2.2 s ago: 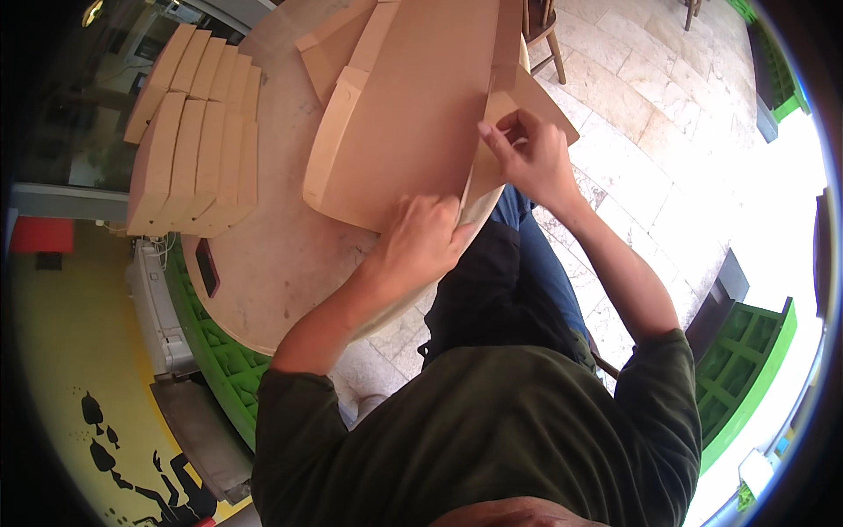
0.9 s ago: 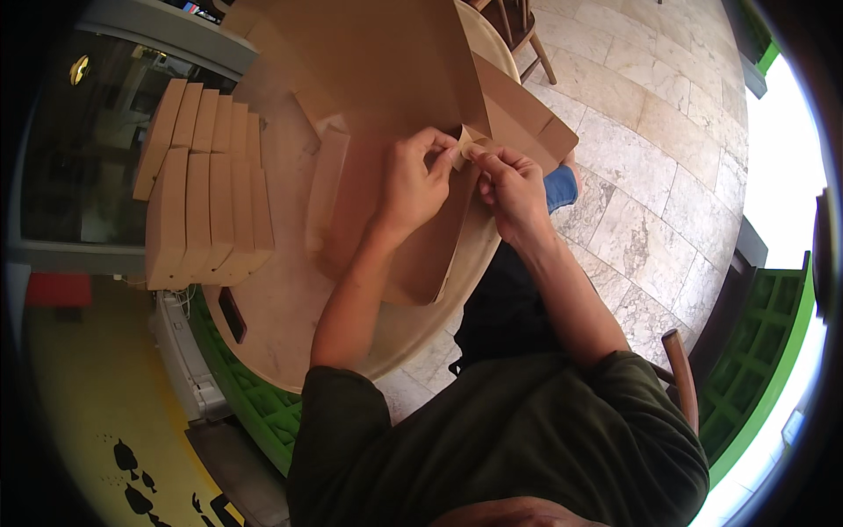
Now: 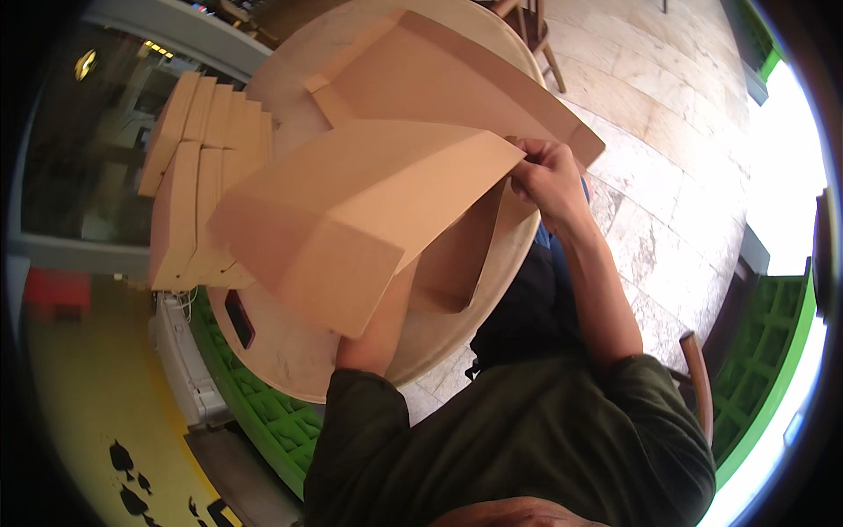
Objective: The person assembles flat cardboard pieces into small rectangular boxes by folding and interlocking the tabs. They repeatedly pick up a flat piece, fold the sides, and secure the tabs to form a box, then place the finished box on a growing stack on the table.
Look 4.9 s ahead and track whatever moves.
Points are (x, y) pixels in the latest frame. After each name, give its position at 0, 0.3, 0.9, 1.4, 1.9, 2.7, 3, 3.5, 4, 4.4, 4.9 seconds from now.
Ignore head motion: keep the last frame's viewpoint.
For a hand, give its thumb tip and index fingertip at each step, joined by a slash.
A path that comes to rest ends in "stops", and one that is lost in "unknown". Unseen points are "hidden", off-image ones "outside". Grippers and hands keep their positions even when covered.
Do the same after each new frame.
brown cardboard pizza box: (382, 211) (390, 194) (419, 166) (424, 153) (436, 132) (429, 169) (467, 136) (429, 160) (438, 110) (442, 113) (447, 114)
left hand: (482, 159)/(484, 150) (476, 147)/(478, 143) (515, 135)/(509, 143) (534, 139)/(531, 148) (536, 136)/(538, 141) (574, 154)/(568, 152) (463, 124)/(493, 137) (387, 127)/(385, 120) (464, 140)/(455, 143) (474, 139)/(465, 135) (478, 140)/(466, 132)
right hand: (501, 157)/(495, 163) (503, 153)/(494, 150) (520, 145)/(515, 152) (534, 150)/(526, 151) (541, 146)/(532, 152) (527, 176)/(506, 149) (558, 129)/(543, 99) (529, 132)/(505, 108) (508, 132)/(509, 114) (507, 123)/(515, 114) (516, 120)/(523, 114)

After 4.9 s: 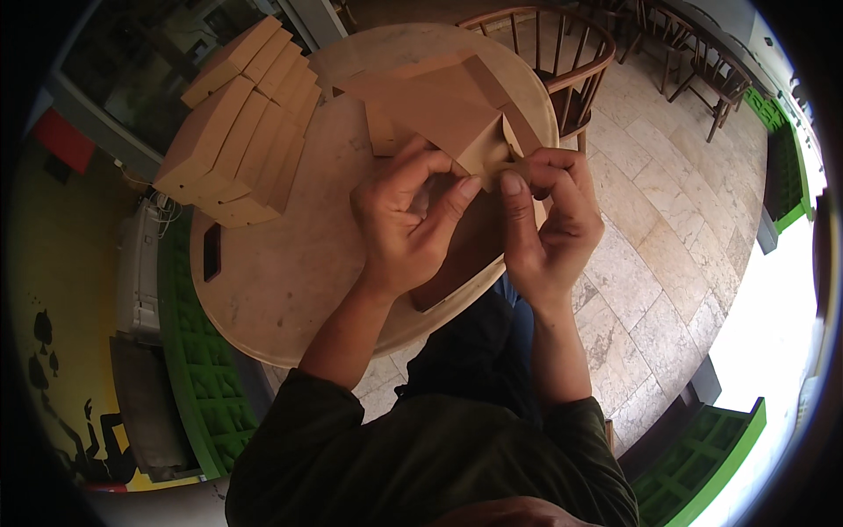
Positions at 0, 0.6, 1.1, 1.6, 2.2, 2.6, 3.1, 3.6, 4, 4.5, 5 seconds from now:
brown cardboard pizza box: (458, 152) (446, 153) (439, 155) (455, 173) (482, 146) (493, 165) (500, 159) (526, 169) (526, 171) (530, 172) (507, 164)
left hand: (473, 179)/(467, 170) (459, 178)/(464, 167) (479, 167)/(491, 136) (500, 133)/(513, 118) (434, 164)/(423, 158) (432, 150)/(424, 156) (429, 152)/(431, 159) (465, 167)/(464, 167) (463, 168)/(459, 168) (463, 168)/(466, 167) (448, 160)/(444, 160)
right hand: (507, 175)/(514, 173) (500, 185)/(501, 173) (501, 183)/(505, 166) (532, 145)/(548, 100) (513, 90)/(507, 57) (438, 111)/(441, 112) (454, 126)/(445, 121) (477, 169)/(475, 162) (468, 173)/(465, 167) (469, 167)/(469, 173) (456, 171)/(452, 178)

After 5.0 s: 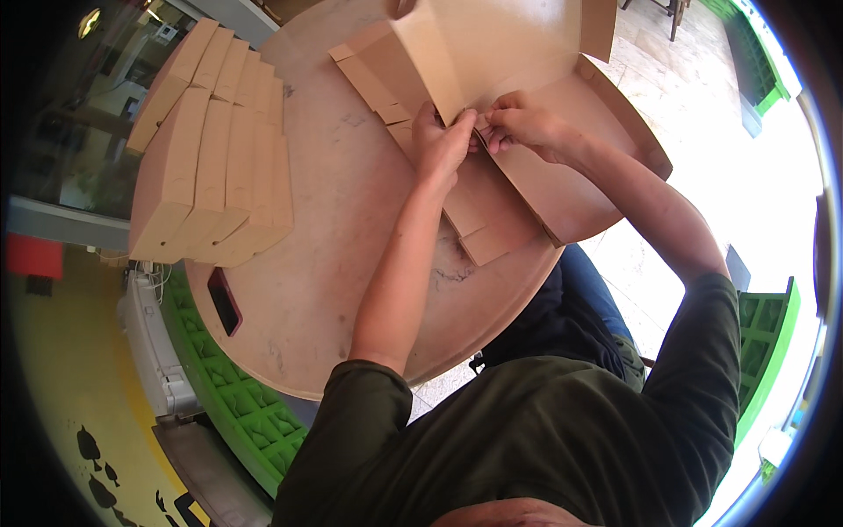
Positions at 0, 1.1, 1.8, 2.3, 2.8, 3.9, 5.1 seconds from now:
brown cardboard pizza box: (540, 99) (451, 122) (463, 116) (455, 112) (476, 87) (513, 87) (521, 134)
left hand: (475, 108)/(467, 110) (337, 54)/(339, 56) (395, 52)/(387, 64) (396, 59)/(391, 66) (397, 45)/(359, 40) (382, 81)/(358, 18) (482, 225)/(470, 218)
right hand: (487, 118)/(481, 127) (394, 3)/outside (413, 46)/(411, 36) (421, 33)/(411, 34) (409, 51)/(401, 54) outside (603, 181)/(595, 133)

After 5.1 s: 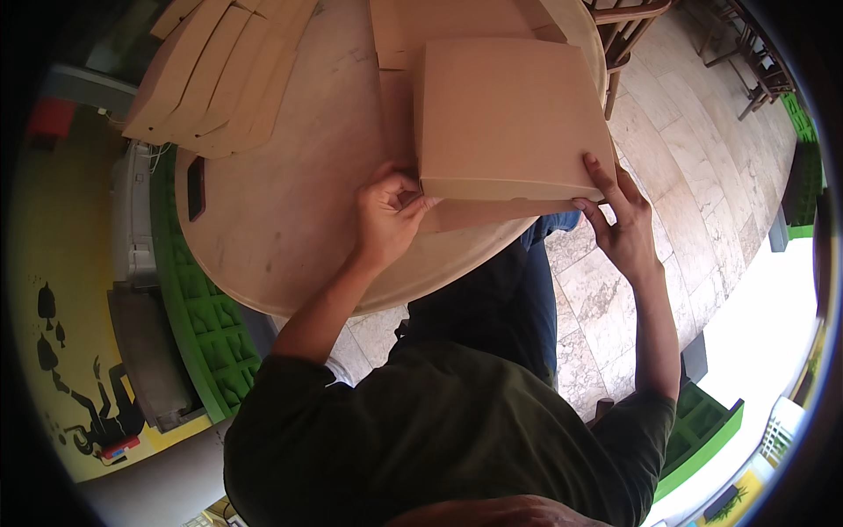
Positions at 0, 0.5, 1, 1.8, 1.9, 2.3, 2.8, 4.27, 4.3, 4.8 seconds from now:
brown cardboard pizza box: (507, 121) (508, 118) (508, 118) (500, 120) (499, 120) (514, 88) (510, 29) (140, 69) (130, 71) (130, 71)
flat brown cardboard box blank: (441, 26) (441, 26) (441, 26) (441, 26) (441, 26) (441, 26) (441, 26) (441, 26) (441, 26) (461, 89)
left hand: (434, 195)/(424, 184) (430, 198)/(430, 201) (477, 116)/(446, 60) (458, 112)/(420, 90) (458, 111)/(421, 91) (447, 110)/(387, 39) (382, 122)/(315, 33) (109, 121)/(112, 143) (103, 123)/(107, 147) (227, 140)/(209, 116)
right hand: (577, 203)/(587, 152) (578, 192)/(586, 147) (569, 167)/(578, 120) (543, 130)/(585, 89) (546, 126)/(582, 90) (613, 113)/(648, 67) (619, 137)/(662, 76) (538, 216)/(558, 169) (524, 219)/(538, 173) (509, 212)/(505, 194)

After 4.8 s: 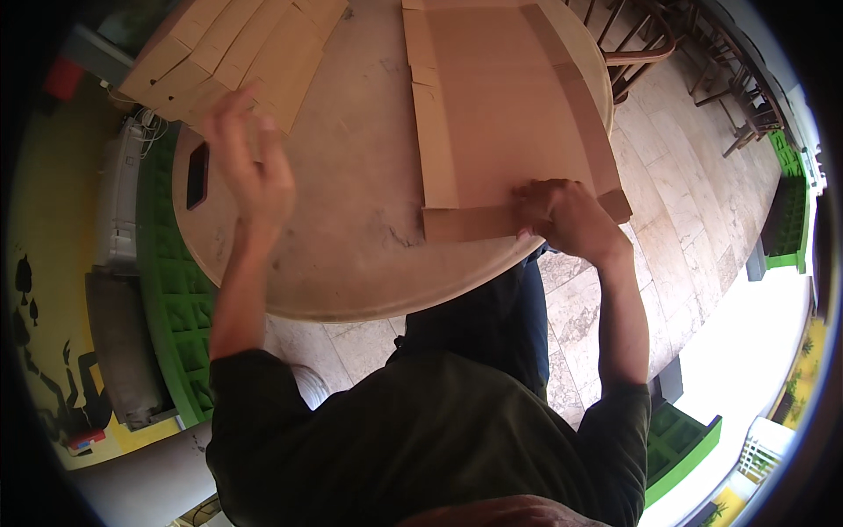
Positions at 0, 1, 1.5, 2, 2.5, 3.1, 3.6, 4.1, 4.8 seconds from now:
flat brown cardboard box blank: (507, 112) (523, 124) (532, 131) (535, 126) (539, 119) (537, 105) (535, 102) (534, 115) (501, 96)
left hand: (268, 120)/(253, 91) (491, 241)/(489, 217) (486, 215)/(501, 215) (497, 233)/(498, 235) (516, 240)/(519, 240) (523, 230)/(511, 236) (503, 250)/(515, 234) (491, 248)/(493, 244) (518, 219)/(513, 216)

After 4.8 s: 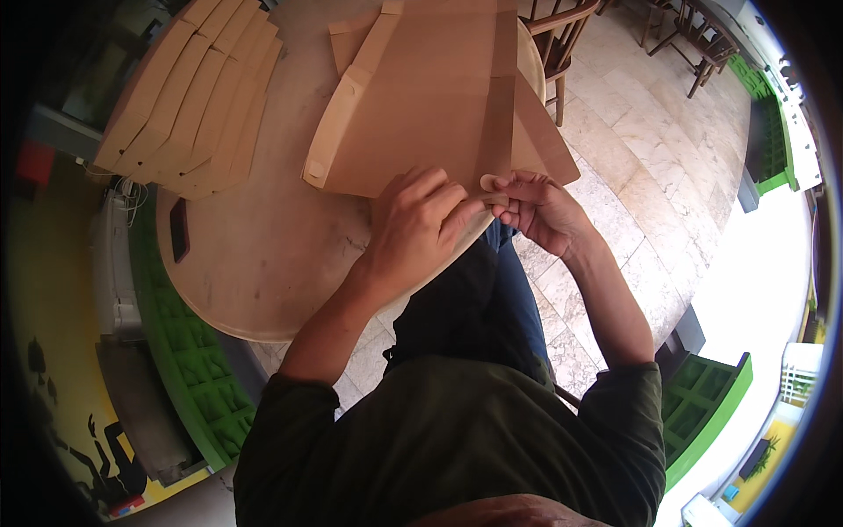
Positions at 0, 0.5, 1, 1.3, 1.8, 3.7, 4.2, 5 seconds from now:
right hand: (504, 183)/(501, 183) (474, 197)/(483, 201) (474, 198)/(477, 200) (477, 194)/(476, 201) (475, 187)/(473, 213) (482, 217)/(495, 181) (489, 213)/(500, 198) (475, 211)/(476, 231)

